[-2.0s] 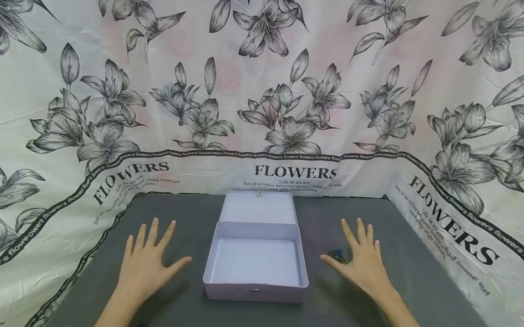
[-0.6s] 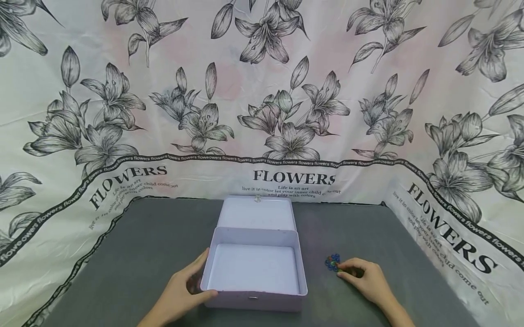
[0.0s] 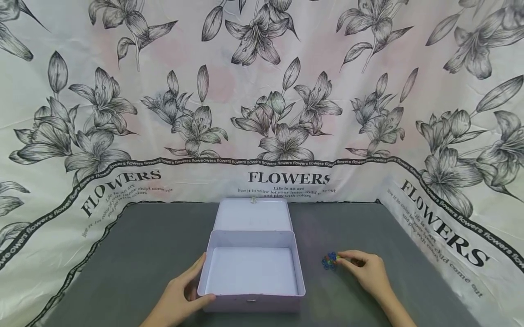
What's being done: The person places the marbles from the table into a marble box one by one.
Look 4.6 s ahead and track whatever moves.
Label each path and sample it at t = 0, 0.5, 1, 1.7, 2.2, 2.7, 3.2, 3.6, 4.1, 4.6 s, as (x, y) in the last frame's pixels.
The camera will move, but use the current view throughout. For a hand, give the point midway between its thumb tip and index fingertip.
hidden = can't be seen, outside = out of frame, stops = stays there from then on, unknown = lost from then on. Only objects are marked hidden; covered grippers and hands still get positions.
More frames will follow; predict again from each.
yellow-green marble: (337, 257) (325, 236) (314, 221) (290, 208) (271, 201) (253, 204) (237, 218) (228, 232) (229, 249) (230, 259)
right hand: (340, 256) (329, 236) (319, 222) (294, 209) (275, 202) (257, 205) (241, 219) (234, 234) (234, 251) (237, 261)

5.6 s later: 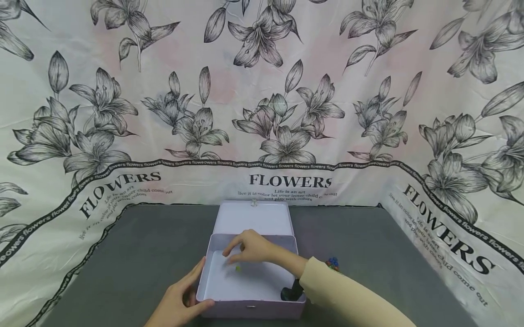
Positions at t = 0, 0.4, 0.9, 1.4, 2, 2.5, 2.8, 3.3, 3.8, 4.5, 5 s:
blue marble: hidden hidden hidden hidden hidden hidden hidden (334, 262) (335, 262) (334, 253) (331, 231)
right hand: (231, 257) (238, 233) (270, 223) (311, 229) (339, 249) (339, 259) (339, 262) (337, 264) (338, 264) (338, 252) (335, 231)

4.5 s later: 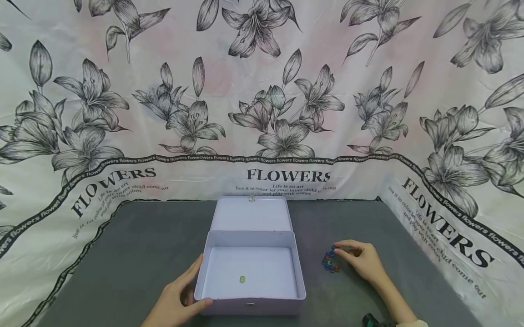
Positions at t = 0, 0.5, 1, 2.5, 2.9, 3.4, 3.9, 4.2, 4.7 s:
blue marble: (333, 248) (331, 227) (322, 209) (273, 188) (262, 186) (243, 186) (221, 219) (216, 236) (213, 265)
right hand: (337, 247) (334, 226) (325, 207) (279, 186) (268, 185) (251, 186) (230, 217) (224, 234) (222, 263)

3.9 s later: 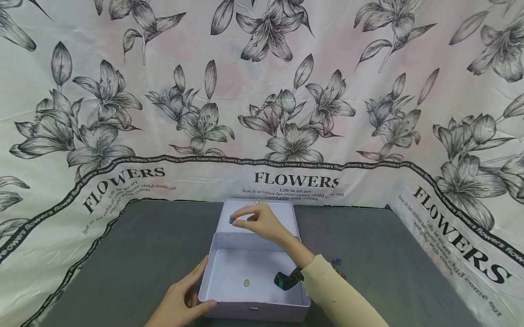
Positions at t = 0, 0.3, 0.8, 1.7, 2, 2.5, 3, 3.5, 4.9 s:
blue marble: (231, 221) (225, 237) (221, 266) (250, 291) stops
right hand: (237, 219) (230, 237) (226, 266) (232, 246) (255, 223) (310, 217) (345, 239) (349, 258) (346, 274)

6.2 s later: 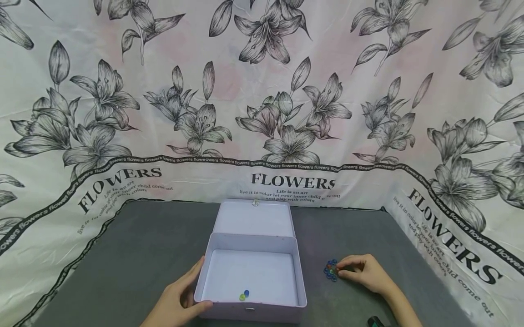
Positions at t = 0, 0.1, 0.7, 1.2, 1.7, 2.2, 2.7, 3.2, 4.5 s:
red marble: (337, 271) (338, 269) (342, 248) (340, 230) (329, 216) (301, 210) (277, 204) (251, 205) (232, 261)
right hand: (341, 268) (342, 267) (346, 247) (345, 230) (333, 214) (306, 209) (283, 204) (258, 205) (228, 264)

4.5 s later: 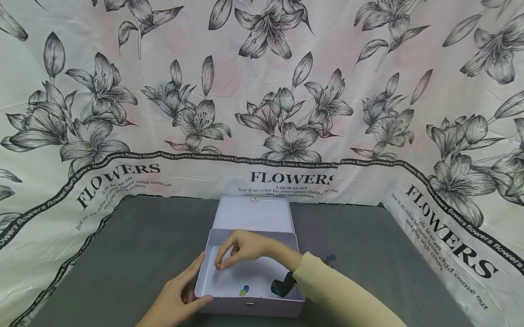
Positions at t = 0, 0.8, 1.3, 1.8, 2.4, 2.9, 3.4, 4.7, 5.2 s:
red marble: (218, 267) (248, 289) stops
dark blue marble: hidden hidden hidden hidden hidden hidden (331, 266) (330, 258) (330, 230)
right hand: (224, 264) (222, 271) (236, 237) (290, 225) (332, 243) (336, 260) (335, 265) (335, 256) (335, 230)

